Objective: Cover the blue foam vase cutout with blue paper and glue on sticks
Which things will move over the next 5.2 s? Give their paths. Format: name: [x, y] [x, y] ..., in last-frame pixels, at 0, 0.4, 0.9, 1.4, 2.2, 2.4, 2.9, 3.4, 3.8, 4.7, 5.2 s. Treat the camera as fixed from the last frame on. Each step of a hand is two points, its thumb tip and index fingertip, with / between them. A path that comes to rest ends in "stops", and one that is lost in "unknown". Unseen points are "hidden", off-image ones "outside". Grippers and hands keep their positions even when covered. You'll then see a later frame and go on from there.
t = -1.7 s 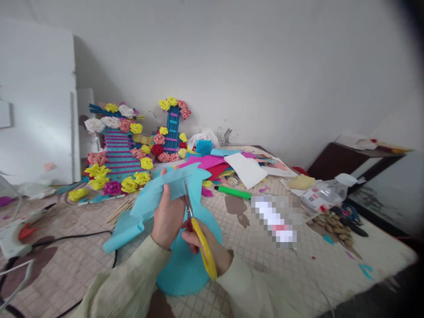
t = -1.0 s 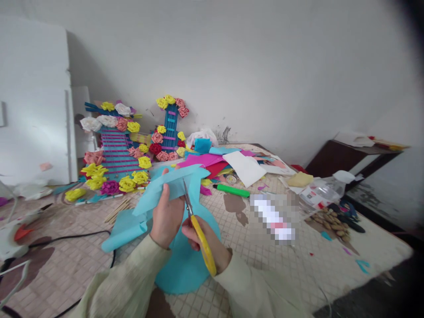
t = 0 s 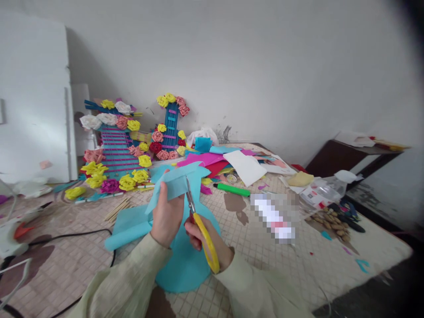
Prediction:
left hand: [163, 179]/[167, 167] [160, 181]/[165, 167] [161, 180]/[165, 167] [160, 180]/[164, 166] [159, 179]/[164, 166] [159, 179]/[165, 166] [158, 179]/[166, 166] [162, 180]/[171, 168] [164, 180]/[174, 168] stops
right hand: [181, 223]/[191, 229] [182, 222]/[190, 228] [180, 222]/[191, 229] [180, 220]/[192, 232] [180, 220]/[192, 233] [180, 220]/[192, 233] [180, 220]/[190, 233] [182, 219]/[192, 233] [183, 218]/[193, 232] stops

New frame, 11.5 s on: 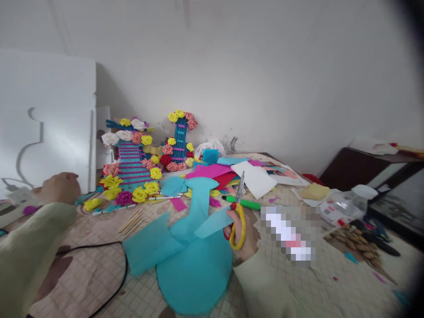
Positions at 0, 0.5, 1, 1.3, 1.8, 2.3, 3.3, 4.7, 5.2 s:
yellow and red handled scissors: [237, 212] [239, 212] [245, 208] [228, 215] [236, 212] [233, 213] [239, 217] [206, 242] [201, 244]
light blue paper sheet: [174, 235] [186, 225] [195, 227] [198, 217] [204, 211] [202, 205] [188, 232] [180, 179] [182, 184]
left hand: [81, 176]/[81, 178] [194, 242]/[189, 245] [206, 220]/[208, 235] [204, 222]/[205, 240] [209, 234]/[207, 247] [200, 216]/[197, 231] [212, 230]/[219, 240] [155, 182]/[165, 177] unknown
right hand: [225, 208]/[233, 217] [227, 209]/[234, 219] [238, 199]/[232, 210] [214, 214]/[218, 223] [220, 211]/[227, 218] [218, 210]/[221, 216] [220, 215]/[224, 231] [191, 261]/[195, 249] [185, 269]/[192, 253]

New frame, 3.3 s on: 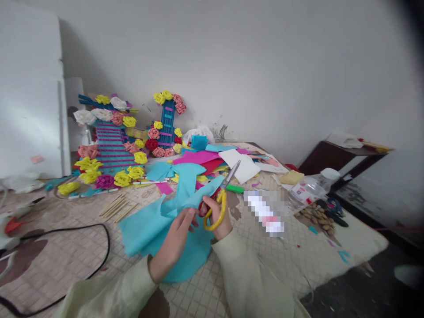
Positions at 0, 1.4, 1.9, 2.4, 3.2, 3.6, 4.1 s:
yellow and red handled scissors: [221, 198] [189, 220] [183, 222] [184, 221] stops
light blue paper sheet: [171, 212] [163, 159] [165, 164] [167, 170] [170, 172] stops
left hand: [195, 209]/[202, 218] [134, 161]/[145, 157] unknown
right hand: [204, 196]/[207, 210] [173, 236]/[178, 226] [167, 244]/[175, 230] [169, 241]/[175, 230] [173, 236]/[180, 229] [177, 238]/[181, 229] [178, 236]/[181, 229]

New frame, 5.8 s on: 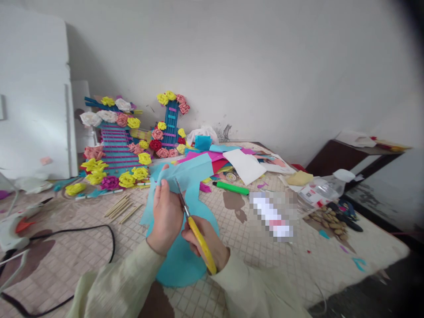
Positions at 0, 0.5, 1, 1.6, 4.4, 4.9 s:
light blue paper sheet: [174, 175] [174, 175] [173, 175] [173, 175] [183, 176] [185, 177]
left hand: [166, 177]/[167, 164] [166, 177]/[167, 164] [165, 177]/[167, 163] [165, 178]/[166, 164] [171, 180]/[178, 179] unknown
right hand: [177, 232]/[188, 234] [177, 231]/[188, 235] [179, 230]/[188, 234] [183, 234]/[189, 235] [184, 226]/[193, 233] [184, 226]/[193, 232]

